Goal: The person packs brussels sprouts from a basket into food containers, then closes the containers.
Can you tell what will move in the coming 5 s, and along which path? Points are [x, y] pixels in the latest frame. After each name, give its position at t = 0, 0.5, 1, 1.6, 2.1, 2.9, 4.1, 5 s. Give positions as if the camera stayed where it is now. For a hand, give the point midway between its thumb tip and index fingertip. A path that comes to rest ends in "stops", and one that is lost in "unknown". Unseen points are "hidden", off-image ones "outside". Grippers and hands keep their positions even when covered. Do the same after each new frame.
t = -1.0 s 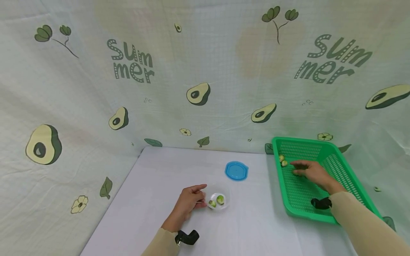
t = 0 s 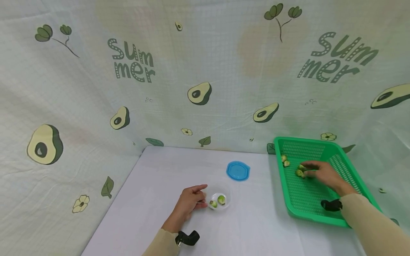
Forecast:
pale elongated brussels sprout: [299, 173] [299, 174] [298, 174] [298, 175] [296, 175] [295, 167] [298, 161] [282, 164]
right hand: [306, 171] [304, 174] [302, 174] [303, 177] [299, 177] [300, 168] [306, 162] [289, 166]

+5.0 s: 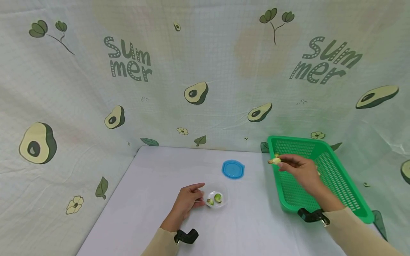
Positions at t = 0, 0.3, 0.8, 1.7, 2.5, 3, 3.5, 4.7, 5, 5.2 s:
pale elongated brussels sprout: [275, 161] [266, 164] [243, 172] [220, 183] [214, 187] [213, 187] [211, 193] stops
right hand: [282, 163] [272, 166] [249, 176] [224, 186] [217, 190] [216, 190] [218, 188] [221, 185] [223, 183] [225, 180]

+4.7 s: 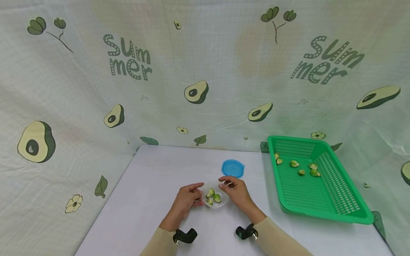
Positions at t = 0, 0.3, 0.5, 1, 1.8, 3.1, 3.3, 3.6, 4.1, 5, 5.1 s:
right hand: [220, 185] [222, 183] [225, 180] [233, 172] [274, 151] [298, 152] [299, 155] [298, 157] [298, 164] [296, 161] [296, 160]

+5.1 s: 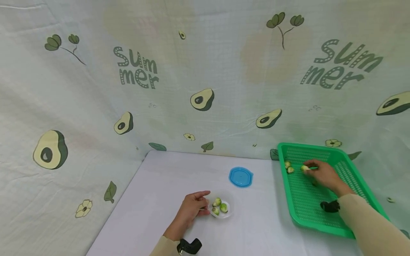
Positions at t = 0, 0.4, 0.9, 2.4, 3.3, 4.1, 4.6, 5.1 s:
round light green brussels sprout: [305, 169] [305, 165] [306, 163] [291, 164] [279, 168] [262, 174] [247, 183] [234, 190]
right hand: [309, 169] [308, 165] [309, 163] [297, 164] [283, 169] [266, 177] [250, 186] [236, 193]

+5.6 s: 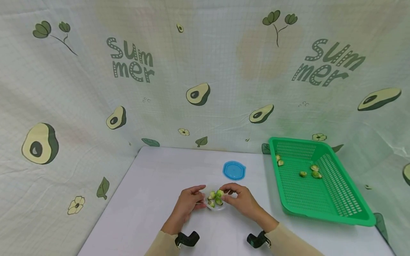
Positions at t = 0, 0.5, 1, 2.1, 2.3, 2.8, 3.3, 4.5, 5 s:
round light green brussels sprout: [220, 193] [218, 199] [218, 201] [218, 205] stops
right hand: [222, 196] [218, 201] [220, 202] [225, 189] [229, 183] [248, 170] [279, 156] [303, 166] [306, 173]

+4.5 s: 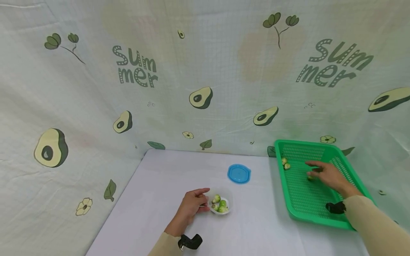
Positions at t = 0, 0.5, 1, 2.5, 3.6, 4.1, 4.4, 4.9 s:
small green brussels sprout: [310, 178] [310, 178] [311, 179] [300, 164] [281, 163] [269, 166] [262, 168] [248, 175]
right hand: [311, 170] [314, 177] [315, 179] [302, 164] [286, 163] [274, 167] [267, 169] [252, 177]

